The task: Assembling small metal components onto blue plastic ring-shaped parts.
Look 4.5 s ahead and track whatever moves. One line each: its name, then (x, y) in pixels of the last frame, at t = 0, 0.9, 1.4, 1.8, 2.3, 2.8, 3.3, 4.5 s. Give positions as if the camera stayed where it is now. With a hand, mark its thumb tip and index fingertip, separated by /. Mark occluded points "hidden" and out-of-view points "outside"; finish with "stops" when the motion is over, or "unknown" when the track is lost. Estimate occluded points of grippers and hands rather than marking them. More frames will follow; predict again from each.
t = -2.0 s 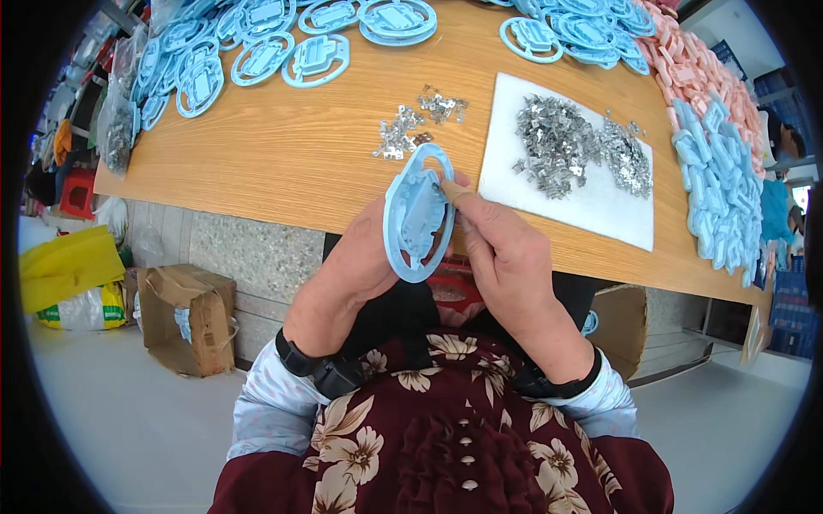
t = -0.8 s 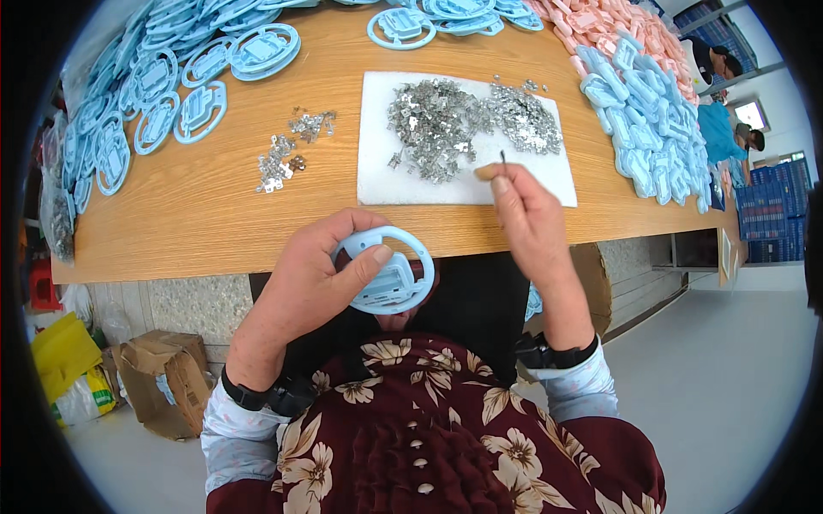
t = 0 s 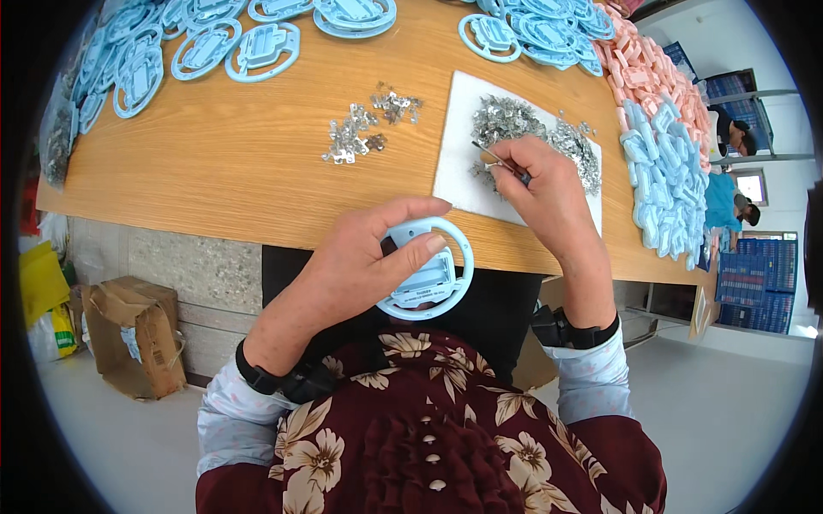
blue plastic steering-wheel ring: (423, 269) (452, 223) (451, 208) (449, 206) (449, 212) (461, 215) (454, 220) (448, 228)
small thin screwdriver: (502, 162) (526, 135) (511, 136) (518, 136) (510, 191) (541, 153) (533, 197) (496, 240)
small metal contact plate: hidden (495, 159) (493, 149) (497, 152) (503, 156) (508, 160) (502, 203) hidden
left hand: (437, 244)/(442, 212) (484, 166)/(468, 164) (487, 156)/(472, 152) (479, 150)/(467, 148) (480, 156)/(481, 165) (490, 153)/(493, 161) (465, 189)/(458, 178) (456, 193)/(445, 185)
right hand: (497, 170)/(493, 152) (507, 141)/(503, 152) (503, 149)/(502, 156) (506, 149)/(509, 141) (504, 185)/(500, 169) (521, 163)/(519, 158) (510, 211)/(507, 202) (493, 237)/(491, 220)

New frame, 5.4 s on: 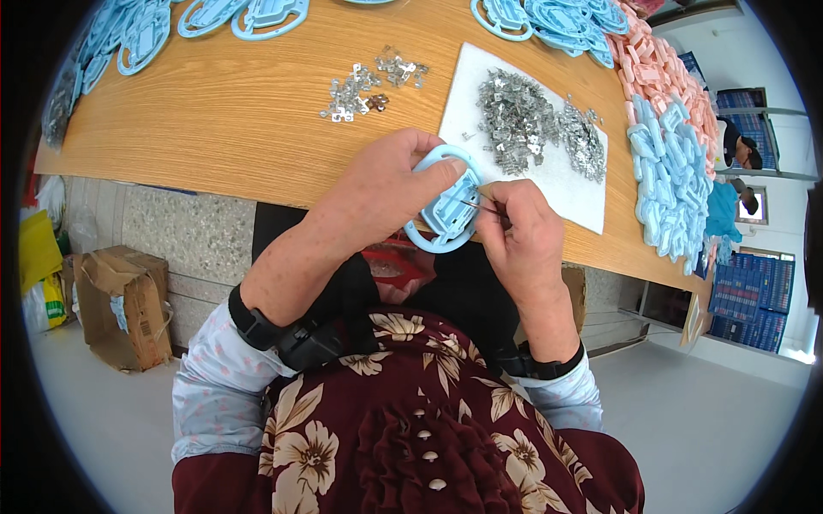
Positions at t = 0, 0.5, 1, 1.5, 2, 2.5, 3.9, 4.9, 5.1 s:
blue plastic steering-wheel ring: (444, 199) (453, 208) (451, 241) (441, 260) (421, 207) (416, 215) (409, 214) (453, 231) (458, 226)
small thin screwdriver: (486, 209) (536, 186) (524, 207) (511, 228) (520, 133) (579, 164) hidden (507, 181) (542, 180)
left hand: (456, 163)/(444, 155) (457, 177)/(457, 145) (439, 210)/(463, 188) (442, 226)/(471, 213) (417, 178)/(422, 150) (399, 159)/(426, 155) (400, 153)/(419, 158) (487, 200)/(476, 189) (485, 184)/(473, 186)
right hand: (482, 207)/(491, 194) (501, 197)/(485, 194) (480, 230)/(480, 207) (464, 226)/(486, 213) (513, 140)/(518, 127) (567, 161)/(570, 155) (555, 150)/(561, 151) (508, 210)/(512, 197) (504, 193)/(508, 186)

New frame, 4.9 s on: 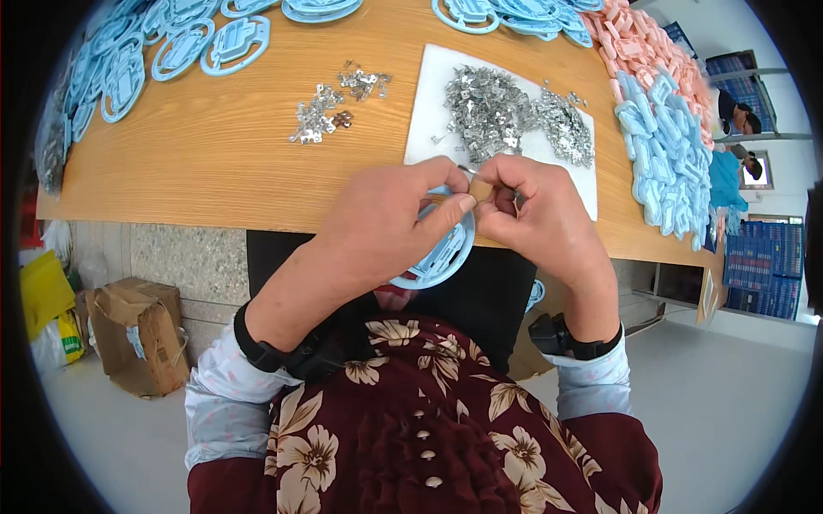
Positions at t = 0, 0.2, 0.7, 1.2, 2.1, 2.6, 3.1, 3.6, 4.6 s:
blue plastic steering-wheel ring: (431, 238) (434, 232) (407, 211) (409, 212) (412, 211) (414, 213) (409, 207) (439, 237) (424, 236)
small thin screwdriver: (481, 180) (517, 174) (469, 165) (448, 165) (440, 189) (433, 186) (483, 178) (507, 185) (502, 206)
small metal contact plate: hidden (466, 180) (438, 182) (430, 183) hidden hidden hidden hidden hidden
left hand: (460, 202)/(450, 193) (456, 187)/(446, 190) (395, 157)/(408, 149) (396, 161)/(408, 151) (398, 156)/(408, 151) (402, 160)/(409, 153) (393, 158)/(410, 151) (421, 199)/(447, 173) (435, 208)/(480, 228)
right hand: (486, 209)/(488, 195) (478, 193)/(483, 185) (450, 189)/(461, 182) (445, 190)/(457, 181) (461, 211)/(447, 185) (471, 213)/(452, 189) (479, 197)/(489, 191) (512, 197)/(483, 204) (475, 233)/(458, 208)

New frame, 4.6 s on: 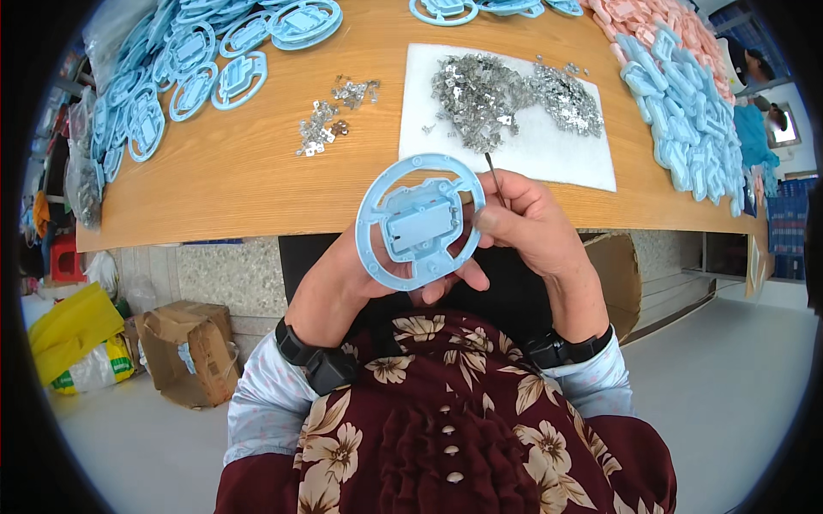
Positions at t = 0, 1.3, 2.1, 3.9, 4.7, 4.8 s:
blue plastic steering-wheel ring: (444, 6) (439, 7) (485, 172) (358, 214) (359, 198) (354, 197)
small thin screwdriver: (496, 184) hidden (567, 156) (392, 100) stops
left hand: (423, 193)/(476, 208) (452, 20)/outside (467, 174)/(479, 84) (336, 148)/(353, 148) (347, 131)/(353, 136) (348, 132)/(350, 137)
right hand: (471, 214)/(456, 192) (632, 254)/(618, 250) (533, 160)/(513, 157) (370, 128)/(381, 118) (374, 129)/(390, 120) (372, 127)/(390, 124)

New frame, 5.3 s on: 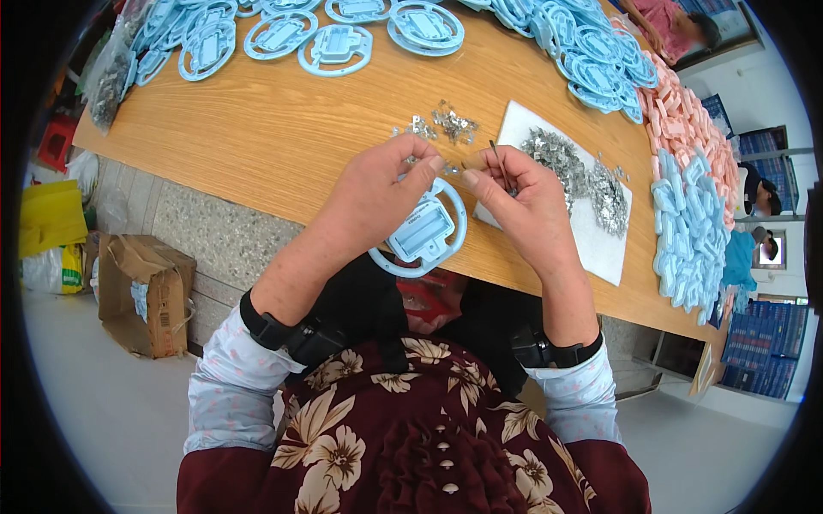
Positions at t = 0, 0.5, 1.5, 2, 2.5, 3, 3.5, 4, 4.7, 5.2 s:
blue plastic steering-wheel ring: (418, 227) (430, 271) (453, 249) (450, 251) (454, 251) (451, 252) (450, 254) (450, 254) (481, 264) (478, 238)
small thin screwdriver: (502, 167) (514, 190) (526, 239) (515, 241) (507, 224) (486, 241) (483, 239) (481, 235) (539, 238) (544, 249)
small metal contact plate: (453, 168) (471, 197) (490, 235) (480, 236) hidden hidden hidden hidden hidden hidden
left hand: (437, 167)/(430, 170) (461, 195)/(467, 216) (462, 190)/(468, 193) (461, 193)/(463, 197) (472, 223)/(465, 203) (458, 199)/(462, 201) (458, 202)/(462, 203) (458, 202)/(463, 203) (479, 224)/(496, 218) (502, 233)/(512, 213)
right hand: (471, 178)/(476, 172) (479, 203)/(485, 187) (502, 242)/(505, 239) (491, 242)/(500, 243) (504, 241)/(504, 227) (496, 262)/(488, 235) (495, 262)/(486, 235) (498, 269)/(488, 241) (535, 248)/(513, 249) (531, 266)/(532, 231)

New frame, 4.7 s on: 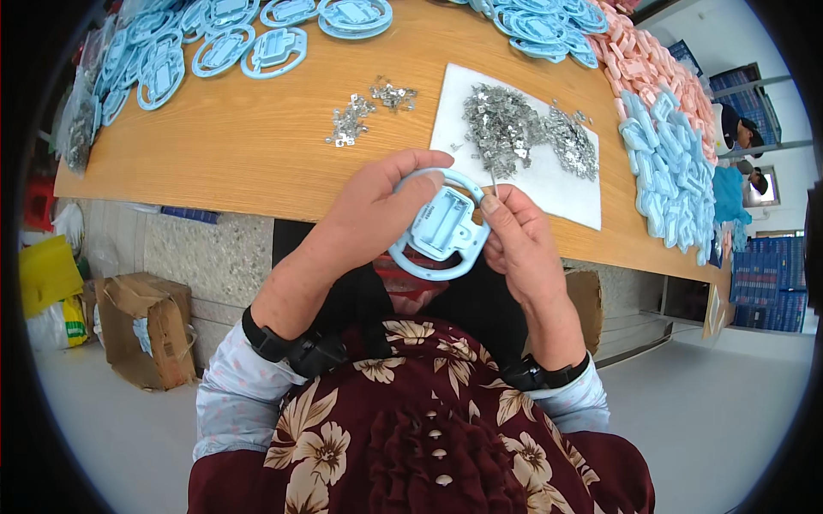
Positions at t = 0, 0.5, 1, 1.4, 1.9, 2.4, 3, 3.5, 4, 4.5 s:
blue plastic steering-wheel ring: (440, 224) (430, 197) (439, 198) (500, 193) (489, 232) (477, 234) (489, 236) (450, 205) (444, 206) (444, 210)
small thin screwdriver: (495, 188) (500, 197) (452, 233) (557, 216) (563, 243) (576, 180) (551, 191) (544, 177) (507, 181) (484, 191)
small metal contact plate: hidden hidden hidden hidden hidden hidden (518, 198) (507, 191) (478, 193) hidden
left hand: (429, 184)/(448, 176) (451, 187)/(464, 169) (453, 174)/(469, 168) (473, 192)/(478, 157) (496, 223)/(500, 194) (489, 201)/(493, 207) (513, 196)/(507, 205) (456, 182)/(463, 166) (447, 196)/(437, 157) (450, 196)/(440, 165)
right hand: (491, 197)/(471, 205) (490, 216)/(484, 180) (454, 241)/(455, 190) (523, 236)/(517, 220) (536, 231)/(528, 225) (563, 181)/(567, 179) (526, 209)/(527, 202) (517, 196)/(513, 200) (483, 200)/(488, 202) (480, 200)/(485, 188)

